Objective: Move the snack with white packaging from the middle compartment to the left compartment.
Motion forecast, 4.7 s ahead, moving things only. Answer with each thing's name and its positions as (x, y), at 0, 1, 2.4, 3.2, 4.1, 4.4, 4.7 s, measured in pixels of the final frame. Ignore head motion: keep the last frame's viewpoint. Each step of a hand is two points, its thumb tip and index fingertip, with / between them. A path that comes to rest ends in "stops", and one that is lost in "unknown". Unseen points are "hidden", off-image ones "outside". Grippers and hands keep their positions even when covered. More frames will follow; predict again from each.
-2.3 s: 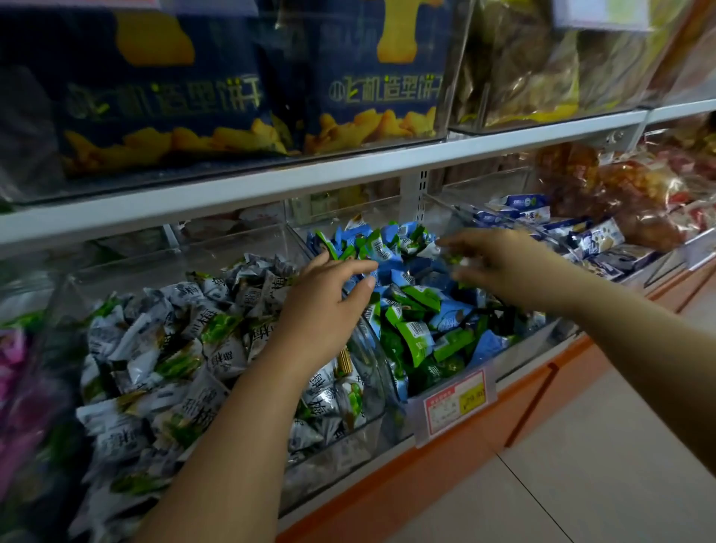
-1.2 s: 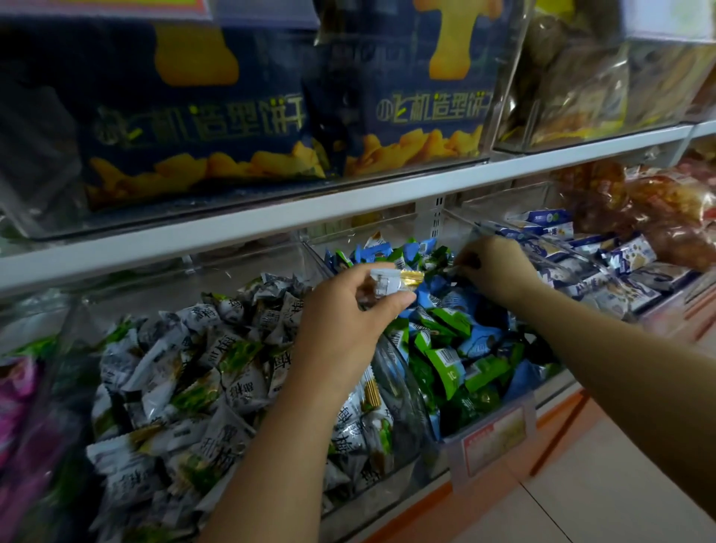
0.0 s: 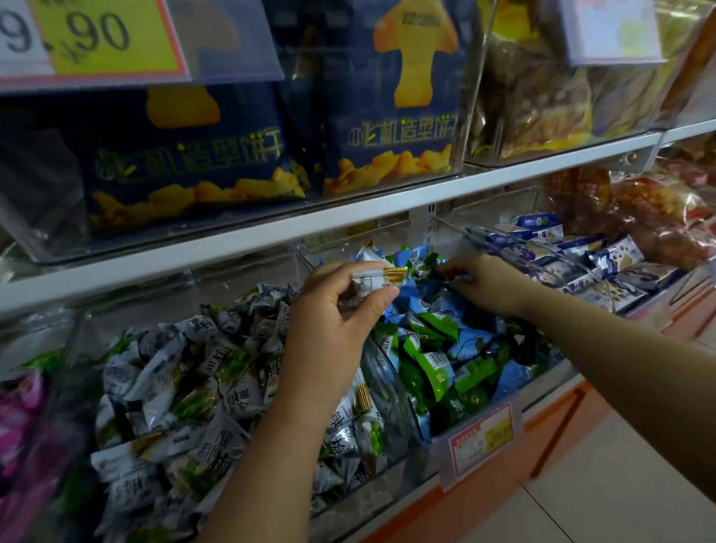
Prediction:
white snack packet with gold-striped end: (378, 278) (348, 311) hidden hidden hidden hidden hidden
small white snack packet: (461, 278) (433, 285) hidden hidden hidden hidden hidden
left hand: (397, 286)/(394, 264) (373, 317)/(339, 252) (388, 298)/(381, 275) (378, 293)/(383, 269) (314, 287)/(328, 269) (345, 288)/(356, 266) (353, 293)/(362, 274)
right hand: (453, 279)/(436, 267) (431, 287)/(415, 263) (458, 292)/(446, 275) (422, 281)/(424, 257) (389, 277)/(377, 255) (365, 283)/(364, 245) (390, 306)/(391, 291)

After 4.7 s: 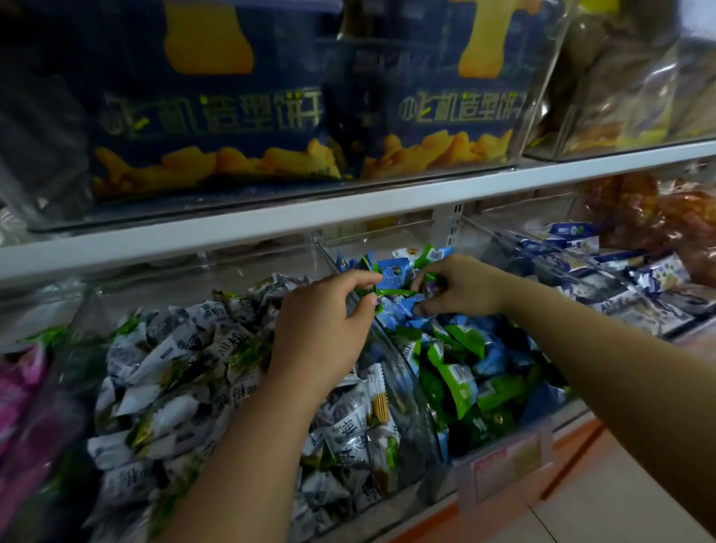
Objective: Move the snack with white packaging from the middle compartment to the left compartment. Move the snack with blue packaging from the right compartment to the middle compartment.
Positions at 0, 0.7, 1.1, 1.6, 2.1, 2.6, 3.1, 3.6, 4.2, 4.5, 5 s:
left hand: (374, 291)/(385, 272) (373, 295)/(383, 273) (372, 293)/(383, 276) (370, 295)/(381, 278) (371, 296)/(384, 277) (288, 302)/(311, 284) (360, 304)/(373, 274) (366, 309)/(389, 299) (362, 309)/(385, 301) (362, 307)/(388, 303) (355, 287)/(373, 274)
right hand: (410, 308)/(411, 292) (476, 298)/(463, 262) (394, 303)/(384, 275) (426, 304)/(411, 302) (428, 292)/(426, 276) (331, 314)/(322, 280) (387, 312)/(365, 277) (423, 275)/(416, 269) (360, 326)/(348, 313) (411, 292)/(408, 293) (482, 267)/(480, 264)

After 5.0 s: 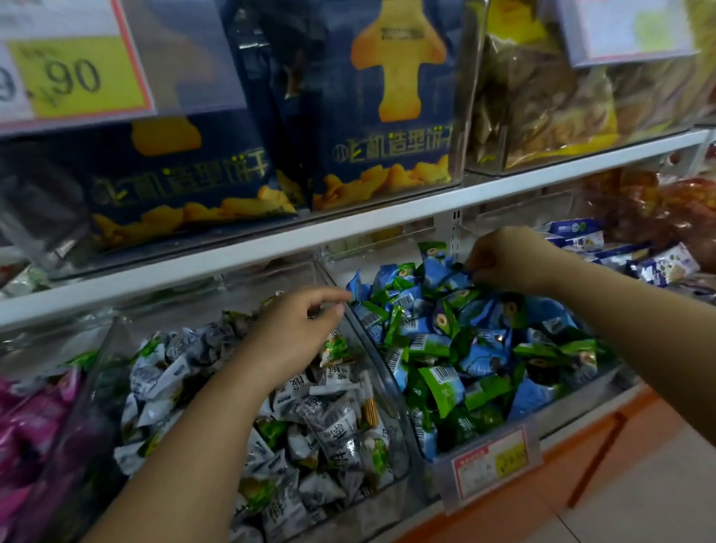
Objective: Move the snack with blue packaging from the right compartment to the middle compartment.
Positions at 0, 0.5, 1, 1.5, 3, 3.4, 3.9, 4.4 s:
left hand: (344, 300)/(361, 287) (345, 286)/(351, 276) (345, 287)/(350, 281) (338, 289)/(349, 279) (360, 284)/(365, 262) (459, 292)/(464, 280) (380, 271)/(387, 268) (443, 322)/(446, 320)
right hand: (472, 273)/(471, 270) (358, 299)/(331, 279) (400, 307)/(416, 320) (347, 320)/(339, 294) (447, 312)/(443, 286) (471, 321)/(462, 312) (459, 323)/(458, 315) (468, 342)/(455, 306)

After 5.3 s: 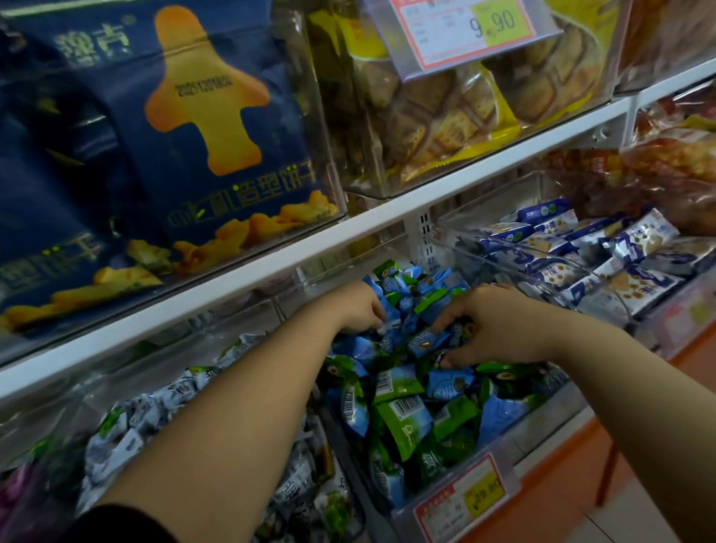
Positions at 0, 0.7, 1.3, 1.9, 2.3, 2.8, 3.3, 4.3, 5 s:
small white snack packet: hidden (322, 299) (201, 385) hidden hidden hidden hidden hidden hidden
left hand: (383, 322)/(386, 317) (304, 290)/(310, 291) (208, 370)/(224, 366) (310, 350)/(325, 351) (311, 353)/(327, 349) (309, 353)/(323, 355) (307, 356)/(318, 319) (303, 358)/(309, 340) (303, 358)/(310, 336)
right hand: (433, 358)/(423, 324) (416, 358)/(401, 328) (364, 411)/(341, 371) (384, 321)/(364, 312) (347, 328)/(324, 302) (360, 336)/(371, 330) (383, 316)/(397, 302) (364, 349)/(345, 336) (314, 364)/(301, 330)

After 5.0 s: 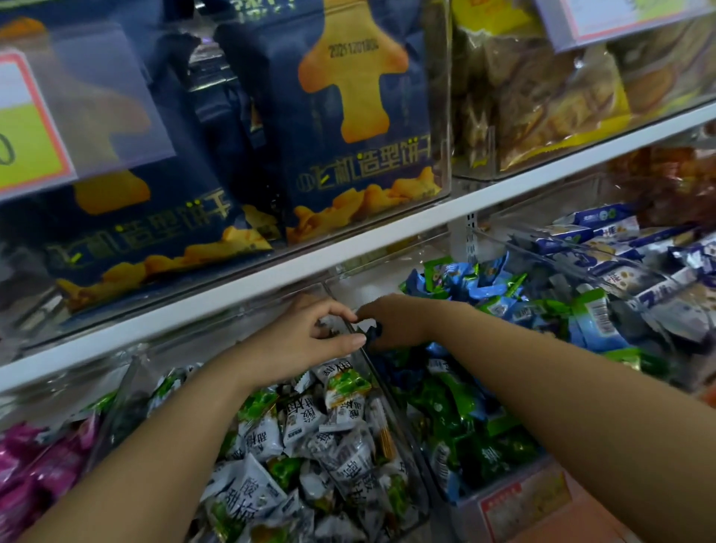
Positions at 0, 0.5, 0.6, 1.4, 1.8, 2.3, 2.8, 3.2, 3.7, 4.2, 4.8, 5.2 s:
small white snack packet: hidden hidden hidden hidden hidden (449, 364) (319, 330) (296, 344) hidden hidden hidden hidden
left hand: (365, 341)/(366, 321) (364, 341)/(364, 323) (363, 341)/(364, 324) (370, 338)/(368, 315) (436, 366)/(440, 358) (446, 359)/(453, 357) (297, 316)/(309, 308) (253, 358)/(270, 345) (386, 357)/(407, 362) stops
right hand: (363, 349)/(348, 316) (404, 362)/(386, 355) (406, 352)/(391, 347) (438, 288)/(426, 286) (492, 409)/(470, 388) (498, 398)/(478, 395) (489, 394)/(479, 363) (500, 396)/(492, 351) (459, 444)/(422, 376) (427, 348)/(423, 337) (417, 342)/(411, 317) (436, 425)/(422, 405)

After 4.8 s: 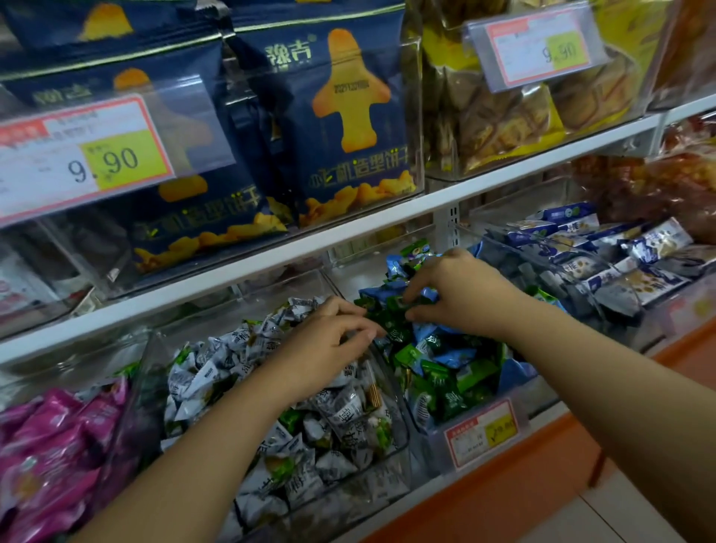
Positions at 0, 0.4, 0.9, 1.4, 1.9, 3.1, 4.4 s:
left hand: (378, 328)/(393, 333) (376, 327)/(391, 334) (393, 322)/(393, 275) (316, 388)/(327, 358) (369, 345)/(385, 314) (372, 349)/(392, 328) (373, 356)/(391, 334)
right hand: (401, 315)/(396, 296) (416, 383)/(405, 369) (398, 311)/(395, 311) (424, 409)/(406, 388) (445, 315)/(437, 289) (422, 386)/(413, 386) (431, 375)/(430, 386)

